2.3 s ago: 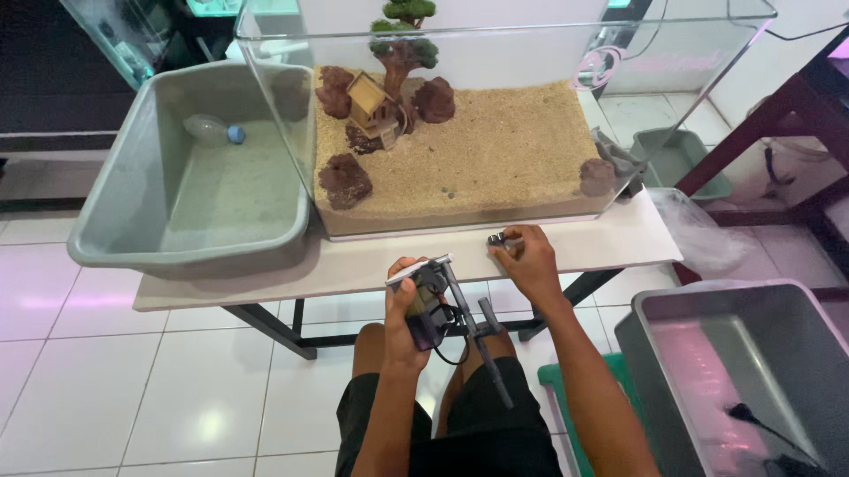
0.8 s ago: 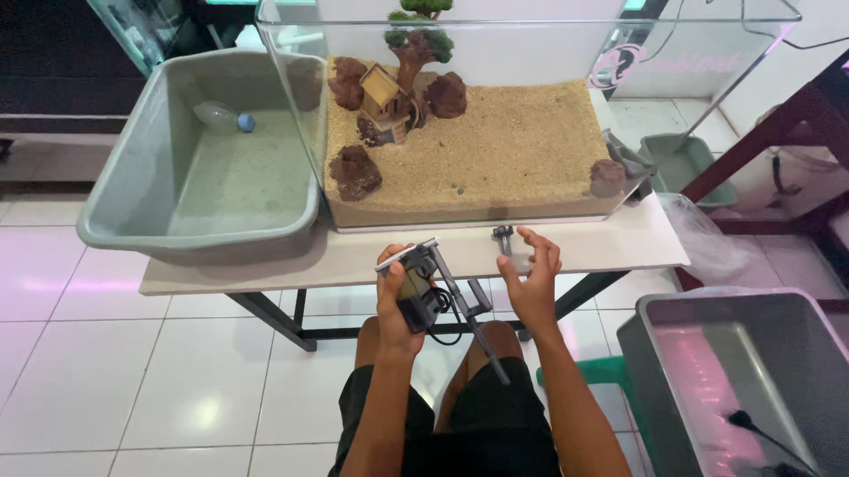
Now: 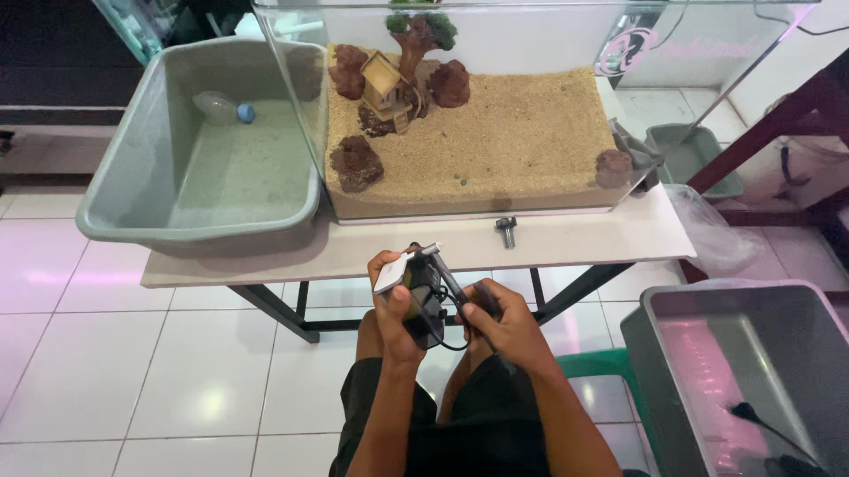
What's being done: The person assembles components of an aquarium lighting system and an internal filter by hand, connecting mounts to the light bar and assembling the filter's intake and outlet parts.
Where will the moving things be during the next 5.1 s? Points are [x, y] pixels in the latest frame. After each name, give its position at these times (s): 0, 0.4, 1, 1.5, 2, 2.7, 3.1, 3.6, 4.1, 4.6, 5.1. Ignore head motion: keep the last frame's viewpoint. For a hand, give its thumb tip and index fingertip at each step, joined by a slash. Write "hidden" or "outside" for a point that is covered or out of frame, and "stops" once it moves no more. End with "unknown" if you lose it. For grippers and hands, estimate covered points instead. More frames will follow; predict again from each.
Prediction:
dark translucent aquarium filter with power cord: [419, 297] [417, 294] [418, 290] [419, 288] [414, 283] [389, 256] [384, 245] [390, 235] [383, 243] stops
gray filter intake pipe with elbow: [483, 305] [479, 297] [479, 293] [476, 292] [497, 290] [475, 265] [497, 232] [480, 233] [468, 241] [453, 257] [483, 254]
left hand: [399, 292]/[397, 263] [389, 296]/[393, 261] [388, 292]/[392, 261] [390, 282]/[391, 257] [385, 279]/[385, 252] [341, 256]/[372, 226] [341, 253]/[349, 230] [395, 245]/[359, 223] [396, 266]/[353, 233] [395, 265]/[349, 233] [402, 266]/[346, 234]
right hand: [464, 315]/[455, 307] [463, 305]/[458, 304] [463, 297]/[463, 296] [461, 295]/[469, 299] [478, 297]/[478, 298] [449, 279]/[453, 267] [477, 237]/[485, 231] [456, 249]/[467, 222] [448, 260]/[455, 232] [441, 286]/[439, 249] [468, 269]/[474, 247]

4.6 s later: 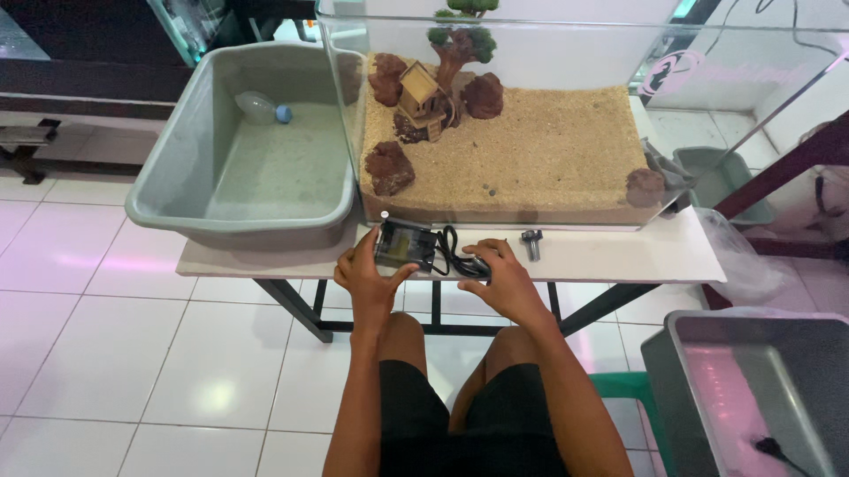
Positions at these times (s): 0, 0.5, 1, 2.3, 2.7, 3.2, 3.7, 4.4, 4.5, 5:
gray filter intake pipe with elbow: [478, 268] [508, 267] [493, 276] [522, 284] [489, 275] [515, 264] [511, 265] [487, 264] [481, 257] [468, 251]
left hand: [420, 271]/[377, 237] [426, 273]/[373, 238] [427, 273]/[375, 243] [461, 269]/[452, 266] [460, 272]/[455, 249] [468, 273]/[466, 252] [508, 296]/[503, 273] [477, 259]/[491, 250] [467, 253]/[479, 243] [439, 259]/[460, 252]
right hand: [463, 296]/[463, 258] [493, 280]/[500, 259] [478, 291]/[473, 264] [497, 292]/[506, 268] [477, 289]/[478, 269] [495, 270]/[497, 251] [554, 261]/[513, 240] [522, 283]/[510, 253] [504, 300]/[507, 262] [484, 290]/[481, 278]

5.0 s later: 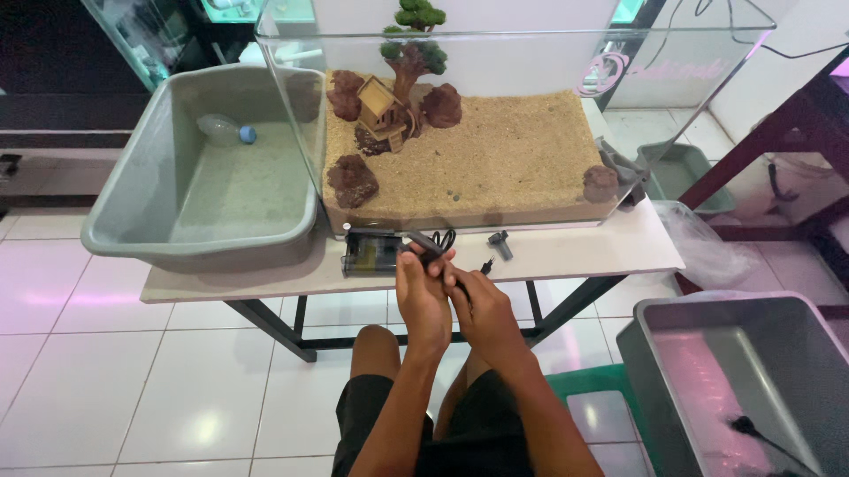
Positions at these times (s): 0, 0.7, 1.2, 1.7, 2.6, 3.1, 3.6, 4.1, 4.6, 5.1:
gray filter intake pipe with elbow: [432, 254] [420, 251] [431, 251] [447, 249] [465, 251] [467, 251] [469, 248] [476, 243] [469, 246] [467, 248]
short gray tube: hidden hidden [483, 277] [527, 246] [517, 238] stops
left hand: [404, 264]/[425, 257] [399, 260]/[418, 257] [410, 255]/[422, 248] [440, 255]/[446, 251] [462, 253]/[465, 250] [464, 252]/[468, 248] [467, 250]/[469, 246] [474, 253]/[481, 244] [460, 258]/[484, 251] [458, 259]/[475, 250]
right hand: [450, 292]/[447, 281] [444, 295]/[459, 308] [492, 282]/[478, 285] [520, 250]/[530, 247] [519, 265]/[520, 243] [526, 260]/[523, 246] [513, 269]/[509, 249] [480, 279]/[472, 273] [471, 284]/[469, 295] [469, 286]/[472, 294]

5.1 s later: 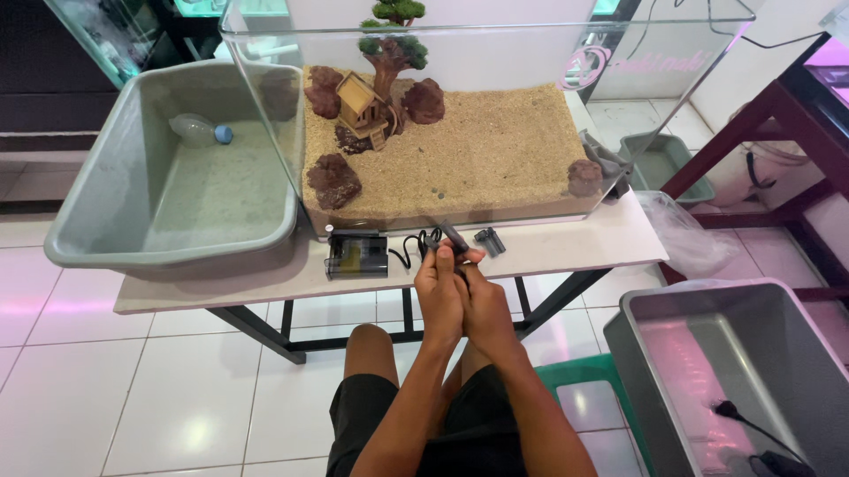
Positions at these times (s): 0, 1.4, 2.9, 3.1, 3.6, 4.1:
gray filter intake pipe with elbow: [454, 246] [465, 261] [475, 251] [469, 253] [456, 251] [469, 259]
left hand: [444, 259]/[461, 249] [475, 267]/[478, 263] [489, 265]/[489, 257] [479, 270]/[483, 263] [458, 263]/[463, 245] [475, 268]/[482, 247]
right hand: [456, 285]/[460, 292] [496, 263]/[486, 253] [485, 254]/[474, 251] [489, 255]/[477, 259] [475, 257]/[467, 252] [509, 253]/[495, 257]

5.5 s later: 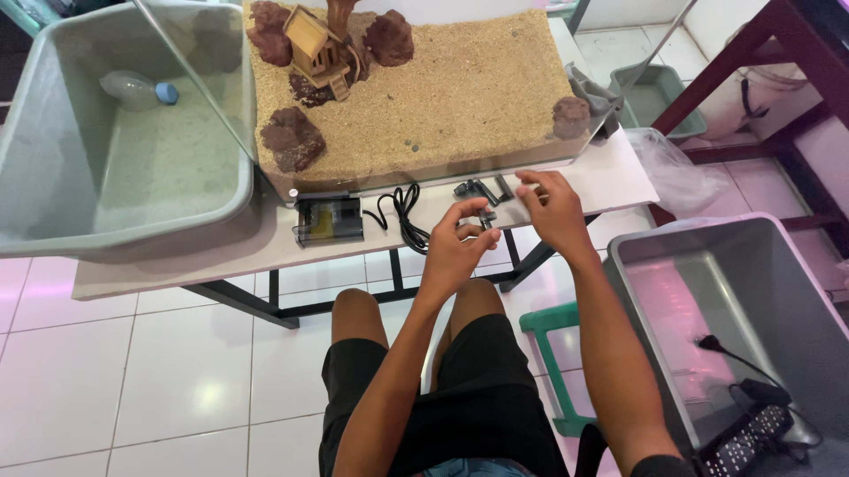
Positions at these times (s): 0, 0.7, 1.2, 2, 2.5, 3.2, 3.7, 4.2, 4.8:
gray filter intake pipe with elbow: [483, 220] [526, 198] [528, 186] [504, 190] hidden hidden hidden hidden hidden
left hand: [498, 238]/[486, 208] [532, 237]/[529, 184] [487, 220]/[485, 194] [421, 238]/[414, 221] [455, 229]/[451, 214] [461, 217]/[460, 198] [475, 193]/[469, 181] [449, 201]/[447, 188] [454, 206]/[456, 189]
right hand: [522, 193]/[520, 179] [526, 219]/[530, 205] [523, 197]/[529, 185] [484, 212]/[514, 173] [458, 210]/[482, 189] [478, 209]/[486, 189] [480, 214]/[484, 194] [481, 208]/[485, 194] [480, 206]/[480, 207]

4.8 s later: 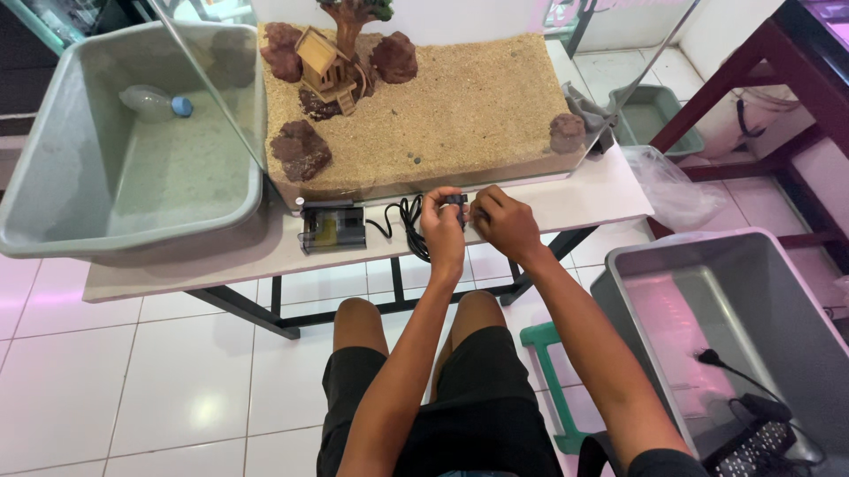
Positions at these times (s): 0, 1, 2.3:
small gray T-shaped valve fitting: [454, 203] [497, 225] hidden
gray filter intake pipe with elbow: hidden [521, 258] [728, 348]
left hand: [455, 215]/[457, 199] [502, 237]/[505, 226] [762, 347]/[722, 331]
right hand: [481, 216]/[480, 217] [556, 245]/[530, 222] [749, 343]/[756, 336]

